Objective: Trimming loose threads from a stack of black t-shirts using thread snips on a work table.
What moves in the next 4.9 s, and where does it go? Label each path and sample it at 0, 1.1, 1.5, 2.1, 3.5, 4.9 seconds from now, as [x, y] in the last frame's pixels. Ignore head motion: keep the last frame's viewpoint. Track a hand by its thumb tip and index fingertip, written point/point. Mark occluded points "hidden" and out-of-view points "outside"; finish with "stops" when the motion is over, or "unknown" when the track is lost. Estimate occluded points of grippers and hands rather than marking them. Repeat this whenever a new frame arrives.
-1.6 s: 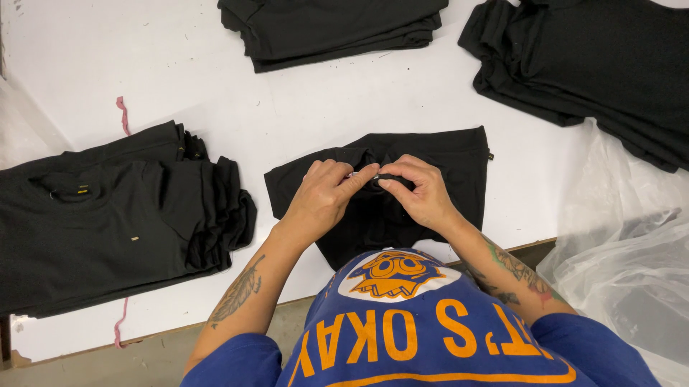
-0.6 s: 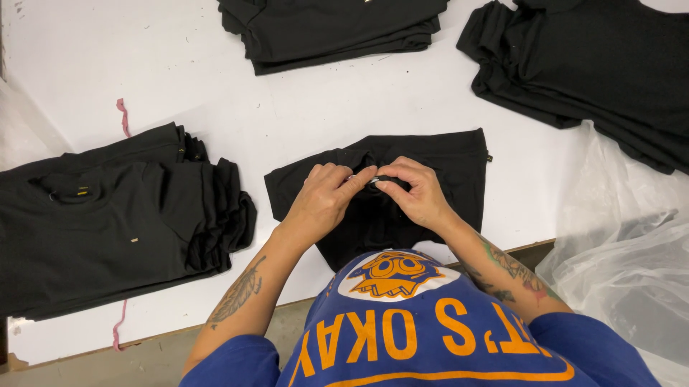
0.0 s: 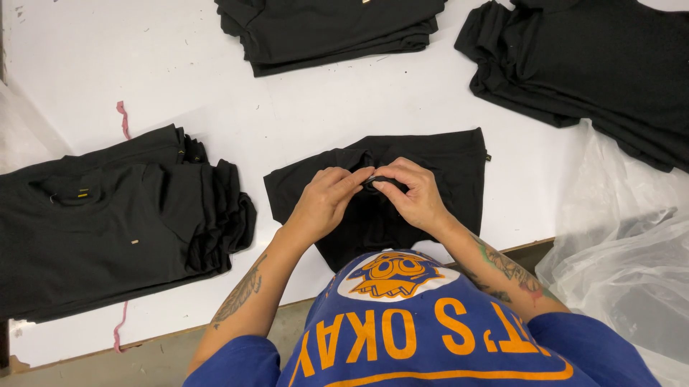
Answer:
thread snips: [363, 182] [355, 189] [352, 185] [357, 189] [351, 192] [369, 182]
left hand: [359, 187]/[373, 170] [372, 178]/[372, 173] [374, 178]/[374, 176] [378, 183]/[376, 179] [363, 186]/[367, 182] [367, 189]/[368, 173]
right hand: [377, 180]/[372, 175] [388, 172]/[396, 162] [389, 179]/[395, 156] [391, 177]/[399, 164] [379, 178]/[376, 166] [385, 177]/[381, 167]

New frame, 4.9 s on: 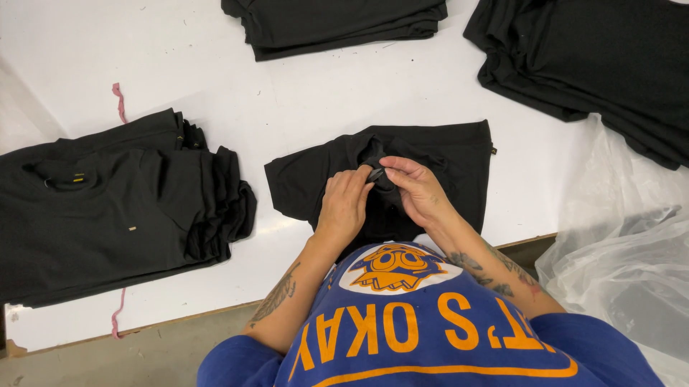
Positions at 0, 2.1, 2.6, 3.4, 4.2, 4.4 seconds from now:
black t-shirt: [385, 190] [382, 53] [373, 186] [374, 188] [365, 189] [366, 189]
thread snips: [371, 176] hidden [316, 176] [367, 134] [367, 179] [370, 180]
left hand: [370, 183]/[371, 167] [217, 118]/[219, 110] [322, 175]/[318, 162] [388, 135]/[390, 139] [384, 170]/[388, 164] [381, 171]/[384, 165]
right hand: [388, 171]/[384, 160] [550, 163]/[536, 139] [413, 158]/[434, 146] [417, 152]/[406, 155] [401, 166]/[396, 169] [396, 168]/[394, 169]

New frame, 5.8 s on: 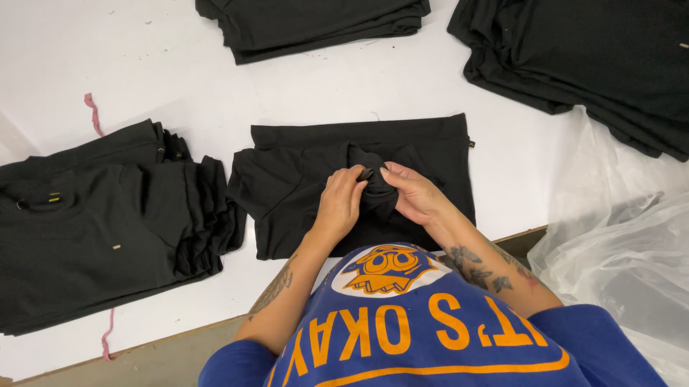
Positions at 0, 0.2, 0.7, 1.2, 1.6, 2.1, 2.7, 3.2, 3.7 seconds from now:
thread snips: [363, 177] [365, 179] [365, 180] [348, 173] [340, 193] [354, 198] [357, 179] stops
left hand: [364, 181]/[365, 169] [365, 184]/[367, 171] [364, 187]/[364, 173] [348, 178]/[352, 167] [357, 182]/[355, 174] [354, 183]/[359, 181] [358, 189]/[356, 176] stops
right hand: [383, 172]/[377, 176] [382, 173]/[377, 177] [381, 171]/[376, 175] [383, 172]/[376, 175] [373, 173]/[367, 172] [363, 178]/[362, 176] [374, 170]/[368, 173] stops

